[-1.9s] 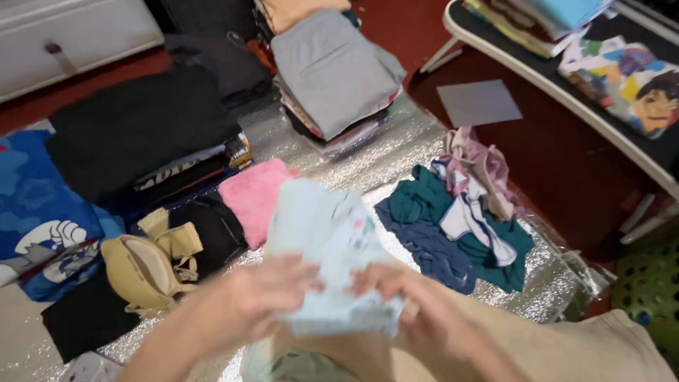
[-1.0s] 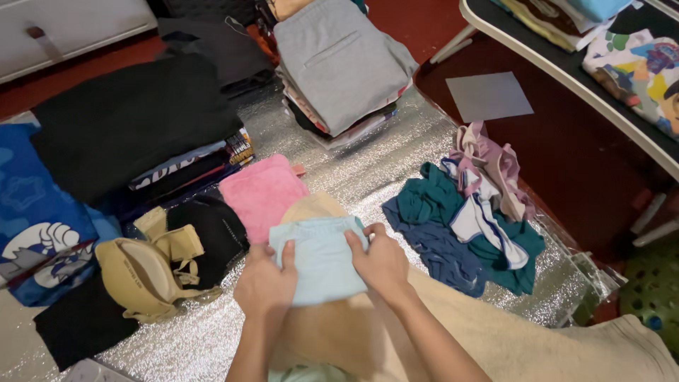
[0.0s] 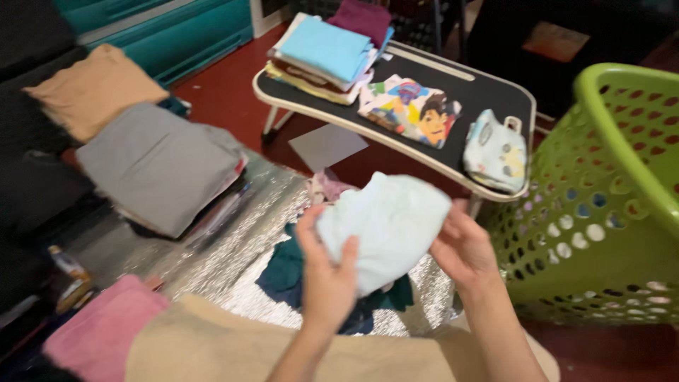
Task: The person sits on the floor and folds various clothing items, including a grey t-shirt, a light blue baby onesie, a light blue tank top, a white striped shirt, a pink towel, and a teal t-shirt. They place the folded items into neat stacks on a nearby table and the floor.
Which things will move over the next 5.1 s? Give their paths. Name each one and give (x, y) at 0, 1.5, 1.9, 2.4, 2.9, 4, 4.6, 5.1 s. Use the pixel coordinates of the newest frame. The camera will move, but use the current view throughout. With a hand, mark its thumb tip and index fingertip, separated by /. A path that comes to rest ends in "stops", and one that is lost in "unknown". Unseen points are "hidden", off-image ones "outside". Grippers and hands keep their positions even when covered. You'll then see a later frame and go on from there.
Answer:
light blue baby shorts: (382, 228) (427, 113) (417, 108) stops
white tank top with blue stripes: (353, 258) (353, 258) (353, 258) (333, 247) (334, 271) (344, 314) (354, 308) (320, 303)
left hand: (353, 239)/(322, 208) (408, 96)/(411, 75) (397, 122)/(395, 96) (335, 259)/(329, 257) (278, 300)/(274, 297) (331, 280)/(351, 268) (286, 288)/(343, 272) (138, 319)/(222, 296)
right hand: (458, 206)/(422, 200) (440, 100)/(464, 71) (412, 114)/(426, 95) (342, 259)/(346, 244) (383, 228)/(381, 232) (381, 302)/(375, 300) (346, 276)/(331, 283) (446, 230)/(426, 206)

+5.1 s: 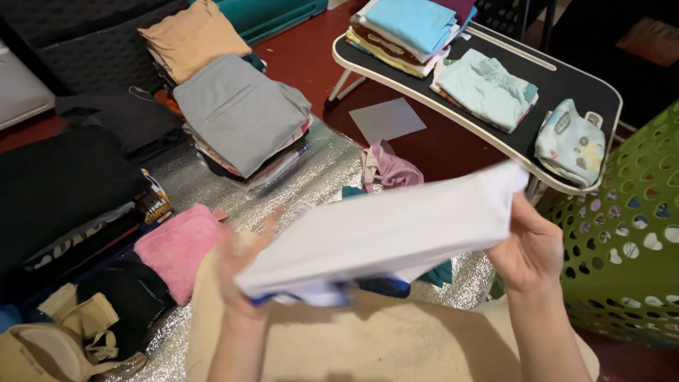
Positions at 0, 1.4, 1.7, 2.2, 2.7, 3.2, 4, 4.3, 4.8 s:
white tank top with blue stripes: (387, 236) (387, 221) (373, 228) (368, 235) (374, 225) (417, 155) (381, 187) (370, 199) (361, 199)
left hand: (225, 225)/(296, 220) (303, 110)/(336, 107) (332, 147)/(333, 153) (351, 206)/(345, 194) (351, 192)/(349, 185) (329, 131)/(310, 111) (279, 133)/(271, 120) (273, 161)/(278, 143) (252, 158)/(253, 146)
right hand: (520, 189)/(502, 165) (494, 177)/(495, 159) (415, 177)/(440, 145) (404, 221)/(400, 206) (416, 191)/(415, 187) (508, 137)/(501, 135) (483, 168)/(485, 150) (484, 165)/(474, 154) (474, 166)/(471, 158)

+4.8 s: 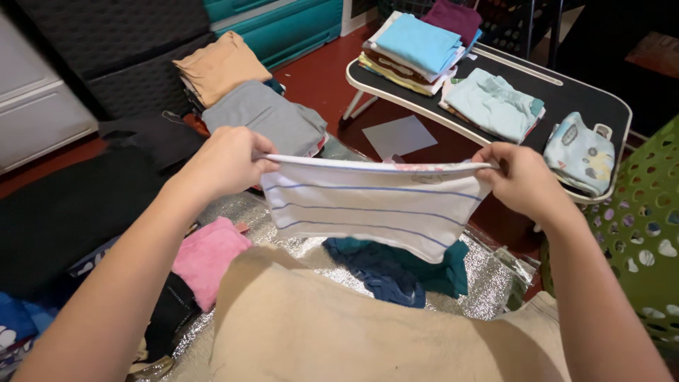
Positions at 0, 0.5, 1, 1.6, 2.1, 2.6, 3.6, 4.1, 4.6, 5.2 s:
white tank top with blue stripes: (371, 204) (378, 142) (383, 268) (334, 245) (270, 330) (267, 311) (320, 233) (423, 51) (421, 20) (418, 27)
left hand: (272, 169)/(273, 158) (222, 116)/(233, 117) (380, 193)/(400, 209) (285, 251)/(280, 214) outside/(239, 360) (223, 311)/(228, 321) (287, 205)/(278, 205) (386, 52)/(379, 30) (395, 20)/(402, 12) (380, 181)/(373, 177)
right hand: (479, 174)/(477, 166) (567, 139)/(560, 143) (423, 196)/(416, 194) (386, 214)/(375, 190) (311, 378)/(310, 336) (302, 282)/(311, 272) (350, 226)/(336, 226) (451, 55)/(470, 42) (444, 38)/outside (426, 169)/(429, 167)

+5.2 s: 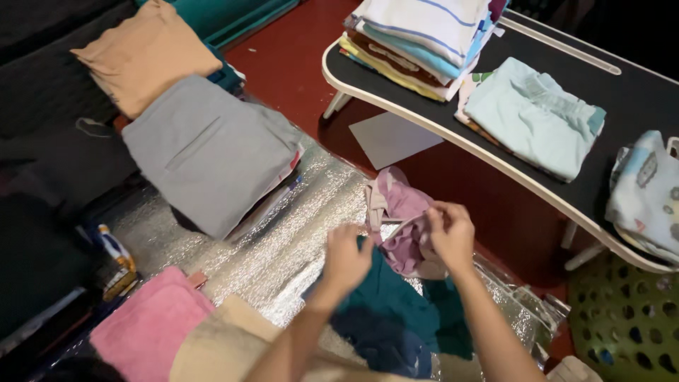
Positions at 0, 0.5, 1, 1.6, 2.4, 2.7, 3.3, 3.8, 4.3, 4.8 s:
pink lace bra: (403, 221) (393, 233) (347, 346) outside outside outside outside outside outside outside
left hand: (372, 235)/(363, 227) (351, 305)/(340, 276) (333, 368)/(326, 365) outside outside outside (326, 356)/(316, 333) outside outside outside
right hand: (432, 212)/(435, 207) (400, 247)/(412, 212) (409, 306)/(408, 286) (351, 362)/(347, 342) outside outside/(467, 338) outside/(409, 335) outside/(373, 352) outside outside

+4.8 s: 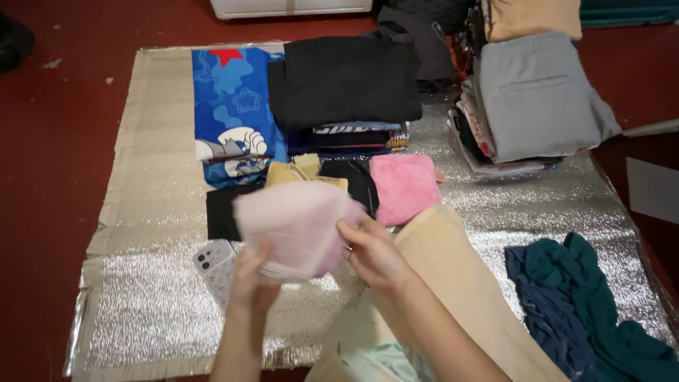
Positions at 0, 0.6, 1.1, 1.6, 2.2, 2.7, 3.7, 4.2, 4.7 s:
pink lace bra: (298, 228) (302, 175) (318, 160) stops
teal t-shirt: (594, 302) (594, 302) (596, 306) outside outside outside outside outside outside
left hand: (266, 238)/(274, 212) (297, 175)/(273, 175) (402, 197)/(372, 170) (606, 302)/(608, 267) outside outside outside (610, 259)/(605, 270) (538, 120)/(620, 158)
right hand: (344, 223)/(334, 208) (481, 253)/(475, 239) (575, 304)/(595, 302) outside outside outside outside outside outside

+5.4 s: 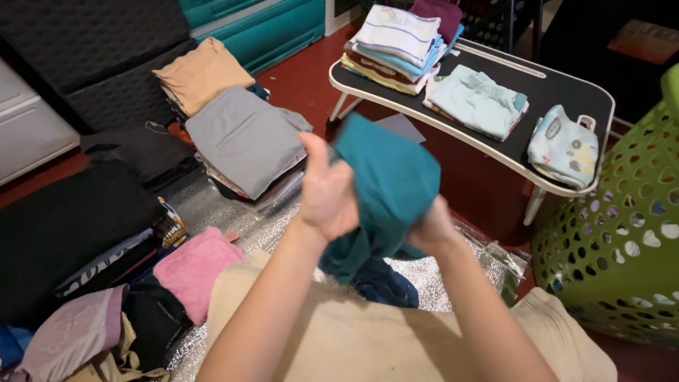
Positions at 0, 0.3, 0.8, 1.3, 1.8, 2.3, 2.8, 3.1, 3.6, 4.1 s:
teal t-shirt: (382, 196) (415, 182) (408, 184) (365, 205) (360, 239) (363, 230) (372, 202) (353, 228) (344, 226) (362, 204)
left hand: (302, 131)/(391, 144) (375, 216)/(358, 179) (300, 224)/(275, 187) (319, 118)/(312, 135) (366, 257)/(352, 236) (352, 196)/(354, 187) (302, 161)/(299, 157) (303, 197)/(300, 189) (292, 217)/(284, 202) (255, 194)/(261, 182)
right hand: (419, 176)/(388, 177) (502, 122)/(485, 115) (575, 119)/(559, 128) (409, 239)/(403, 182) (418, 242)/(425, 239) (404, 247)/(404, 251) (501, 179)/(492, 178) (429, 225)/(437, 218) (407, 219)/(422, 215) (476, 162)/(472, 171)

